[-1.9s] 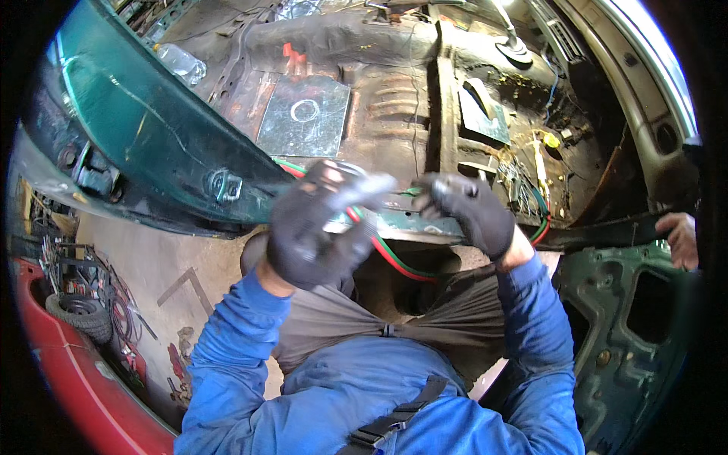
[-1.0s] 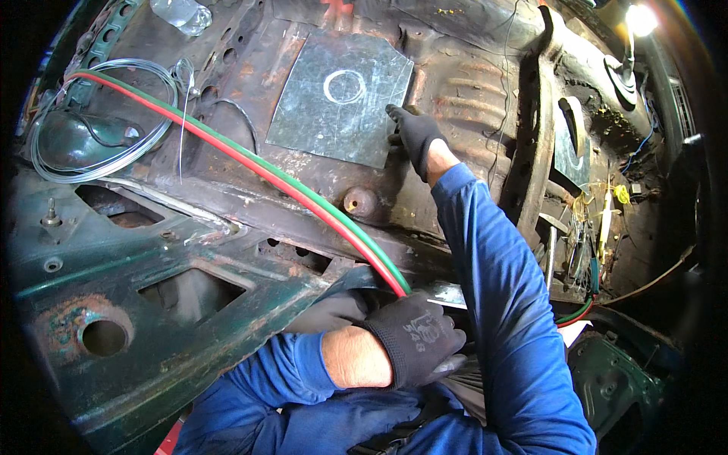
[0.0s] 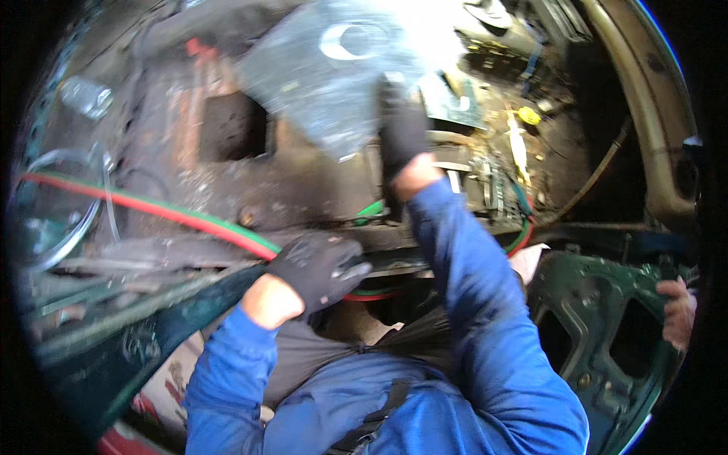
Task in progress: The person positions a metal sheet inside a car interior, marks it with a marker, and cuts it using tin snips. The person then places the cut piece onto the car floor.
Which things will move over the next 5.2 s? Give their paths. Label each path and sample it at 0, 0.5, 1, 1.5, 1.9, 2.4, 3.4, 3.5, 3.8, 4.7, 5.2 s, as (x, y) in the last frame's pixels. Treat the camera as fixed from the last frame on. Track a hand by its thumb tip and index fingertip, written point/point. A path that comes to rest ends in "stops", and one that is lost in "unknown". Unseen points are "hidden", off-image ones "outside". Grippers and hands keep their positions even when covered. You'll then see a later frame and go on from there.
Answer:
galvanized metal sheet with circle mark: (339, 63) (410, 81) (408, 75) stops
L-shaped steel framing square: (173, 345) (173, 345) (173, 345) (173, 345) (173, 345) (173, 345) (173, 345) (173, 345) (173, 345) (173, 345) (152, 363)
left hand: (367, 272)/(351, 261) (378, 263)/(361, 248) (378, 259)/(363, 243) (381, 251)/(365, 233) (372, 251)/(359, 233) (384, 252)/(371, 233) (405, 333)/(394, 311) (377, 419)/(380, 394) (179, 366)/(177, 357) (238, 369)/(228, 372) (235, 365)/(226, 368)
right hand: (385, 82)/(370, 96) (446, 120)/(436, 123) (548, 134)/(536, 120) (539, 160)/(538, 155) (486, 192)/(519, 170) (484, 189)/(515, 171) (510, 150)/(526, 137) (512, 142)/(526, 129) (500, 145)/(511, 131) (238, 255)/(184, 244) (267, 246)/(233, 220)

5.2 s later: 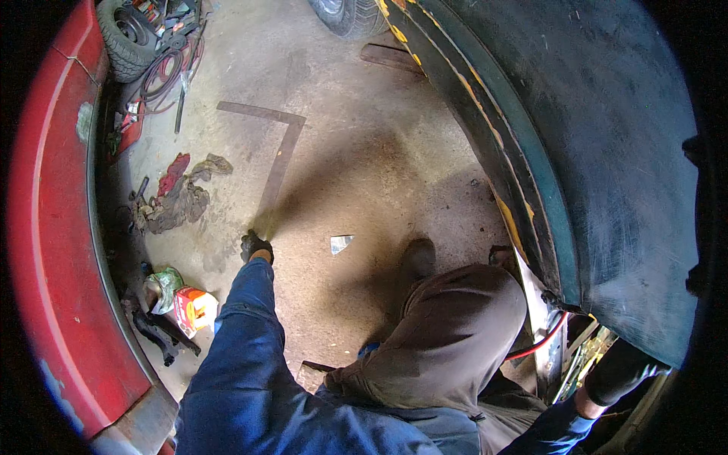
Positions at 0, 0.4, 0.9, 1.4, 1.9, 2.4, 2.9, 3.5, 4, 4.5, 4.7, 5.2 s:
galvanized metal sheet with circle mark: (617, 285) (617, 285) (617, 285) (617, 285) (617, 285) (617, 285) (617, 285) (611, 286) (601, 304) (593, 323) stops
L-shaped steel framing square: (280, 167) (284, 183) (315, 298) outside outside (630, 359) (627, 370) (612, 325) (605, 324) (595, 320) (595, 319) (601, 323)
left hand: (263, 242)/(249, 231) (285, 247)/(269, 237) (287, 236)/(299, 224) (474, 454)/(488, 432) outside (512, 435)/(533, 422) (601, 347)/(601, 333) (594, 261)/(588, 259) (592, 290)/(592, 280) (576, 312)/(574, 309) (578, 310)/(576, 306) (580, 304)/(580, 296)
right hand: (635, 333)/(653, 324) (638, 331)/(656, 322) (630, 346)/(677, 329) outside outside (573, 444)/(606, 427) (601, 404)/(615, 392) (597, 348)/(603, 338) (584, 341)/(593, 337) (567, 341)/(582, 334) (563, 342)/(582, 335) (561, 355)/(573, 348)

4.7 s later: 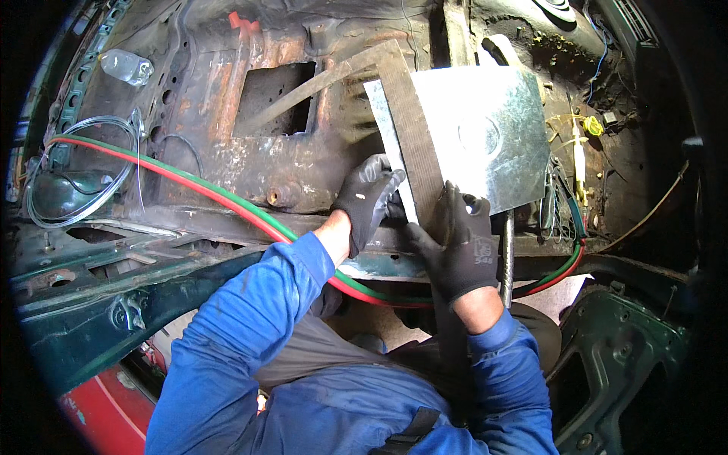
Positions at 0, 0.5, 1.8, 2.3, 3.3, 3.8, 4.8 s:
L-shaped steel framing square: (421, 162) (419, 163) (427, 157) (432, 163) (413, 117) (439, 156) (416, 165)
left hand: (402, 175)/(405, 167) (399, 165)/(401, 150) (394, 162)/(397, 145) stops
right hand: (420, 231)/(455, 184) (431, 250)/(453, 217) (434, 228)/(441, 228) (423, 234)/(437, 222) (431, 298)/(468, 221) (427, 249)/(463, 208) (406, 246)/(427, 208)

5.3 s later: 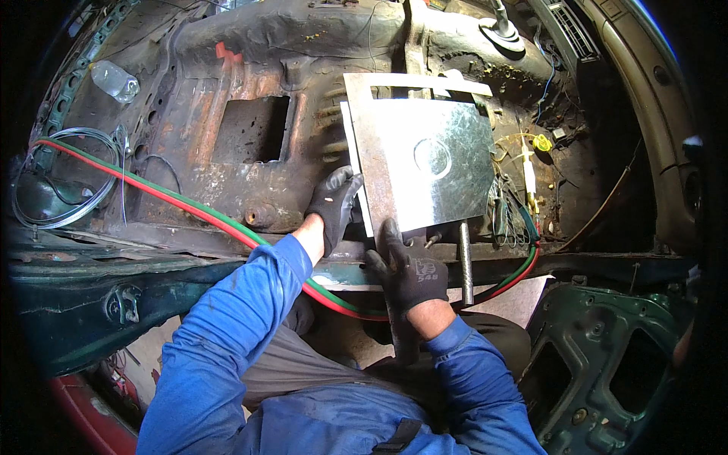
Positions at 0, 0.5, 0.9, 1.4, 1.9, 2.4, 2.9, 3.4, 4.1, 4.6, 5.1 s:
left hand: (358, 180)/(362, 174) (358, 178)/(360, 169) (355, 177)/(358, 168) (357, 177)/(361, 169) (356, 178)/(359, 170) (349, 177)/(354, 168) (347, 176)/(352, 168) (348, 176)/(349, 165) (346, 173)/(351, 165) (355, 177)/(356, 164) (356, 178)/(356, 163)

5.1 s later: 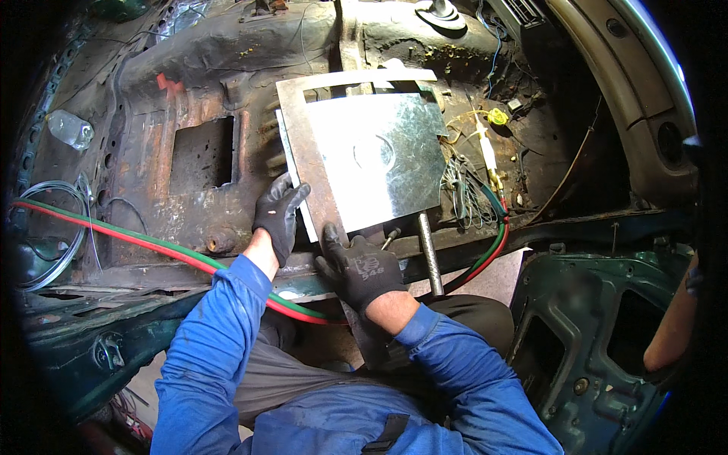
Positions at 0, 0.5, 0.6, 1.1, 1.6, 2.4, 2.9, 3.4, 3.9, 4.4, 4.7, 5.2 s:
right hand: (322, 263)/(331, 227) (321, 263)/(330, 227) (321, 264)/(329, 228) (320, 257)/(326, 229) (396, 245)/(392, 236) (385, 245)/(386, 236) (381, 227)/(380, 208) (317, 268)/(347, 229) stops

